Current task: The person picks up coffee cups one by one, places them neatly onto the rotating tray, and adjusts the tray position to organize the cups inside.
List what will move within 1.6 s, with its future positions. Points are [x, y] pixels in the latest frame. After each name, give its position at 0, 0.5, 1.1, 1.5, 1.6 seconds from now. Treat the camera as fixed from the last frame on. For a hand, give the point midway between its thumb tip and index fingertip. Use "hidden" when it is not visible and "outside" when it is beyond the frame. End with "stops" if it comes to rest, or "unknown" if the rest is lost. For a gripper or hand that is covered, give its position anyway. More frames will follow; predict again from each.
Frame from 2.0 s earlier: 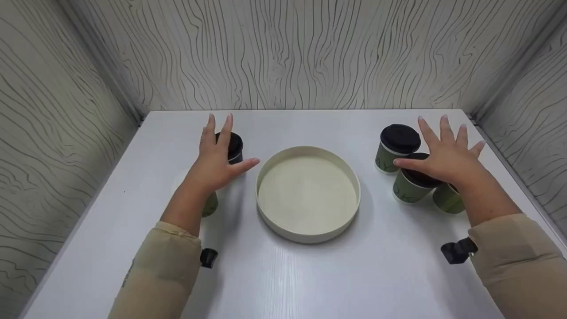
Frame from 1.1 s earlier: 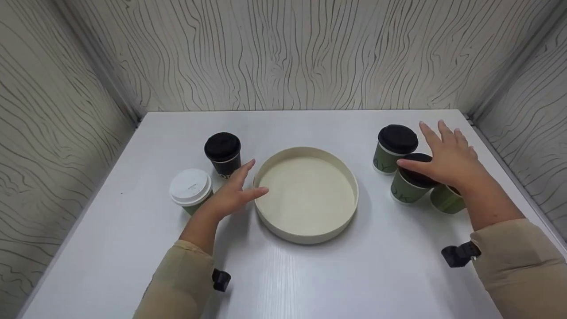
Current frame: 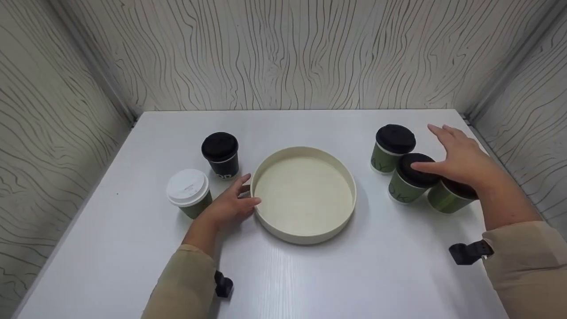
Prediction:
right hand: [427, 152] [428, 161] [433, 161] [441, 161] [444, 161]

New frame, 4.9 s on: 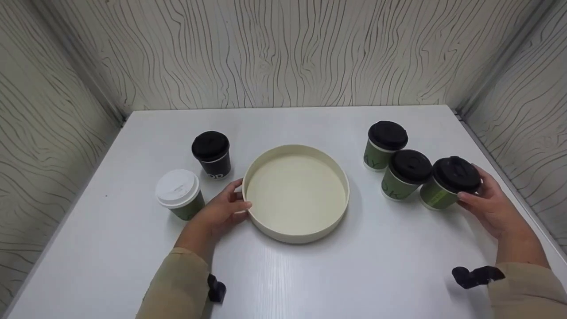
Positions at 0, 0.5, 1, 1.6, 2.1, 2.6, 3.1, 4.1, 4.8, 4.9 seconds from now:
large green cup with black lid: [449, 183] [449, 183] [449, 183] [457, 182] [473, 173] [487, 153] [487, 133] [455, 108] [416, 114] [412, 116]
right hand: [467, 187] [465, 186] [466, 188] [478, 185] [494, 177] [506, 156] [507, 136] [477, 108] [438, 115] [433, 116]

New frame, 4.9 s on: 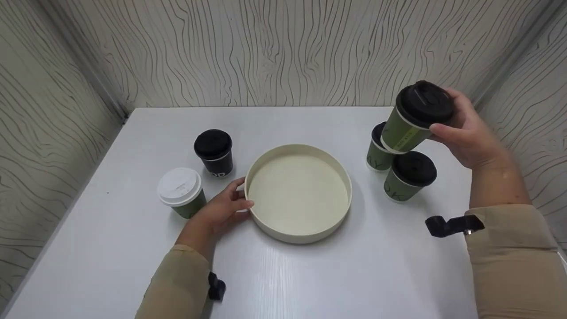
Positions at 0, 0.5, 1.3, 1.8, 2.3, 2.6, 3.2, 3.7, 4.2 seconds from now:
large green cup with black lid: [416, 118] [390, 126] [359, 144] [348, 158] [340, 169] [337, 173] [335, 178] [334, 182] [335, 183]
right hand: [438, 118] [410, 125] [376, 143] [365, 158] [356, 169] [354, 174] [350, 178] stops

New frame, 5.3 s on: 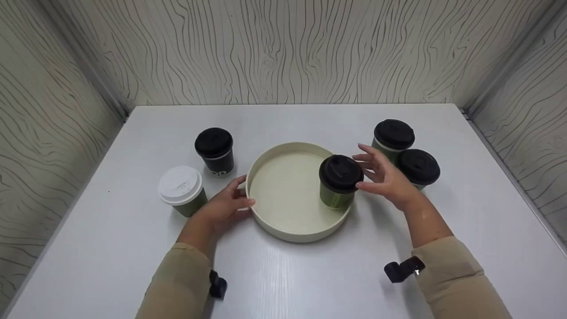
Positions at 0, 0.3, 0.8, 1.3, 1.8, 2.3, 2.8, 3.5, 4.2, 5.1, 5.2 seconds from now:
large green cup with black lid: [339, 182] [339, 182] [340, 183] [339, 185] [337, 189] [337, 190] [336, 192] stops
right hand: [364, 172] [372, 162] [382, 152] [401, 143] [426, 140] [445, 145] [444, 155] [435, 168] [432, 173] [425, 175] [425, 176]

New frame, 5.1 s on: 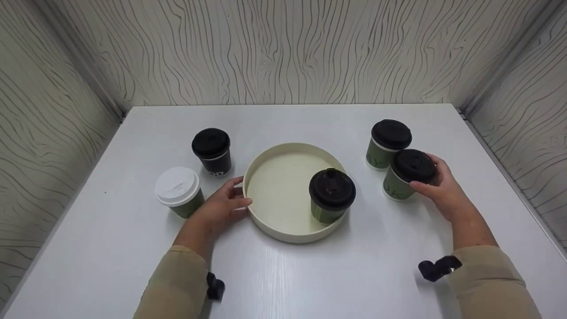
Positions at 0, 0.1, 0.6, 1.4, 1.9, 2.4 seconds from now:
green patterned cup with black lid: [409, 174] [409, 174] [409, 173] [421, 167] [427, 161] [425, 156]
right hand: [423, 175] [423, 175] [423, 175] [437, 169] [443, 164] [441, 158]

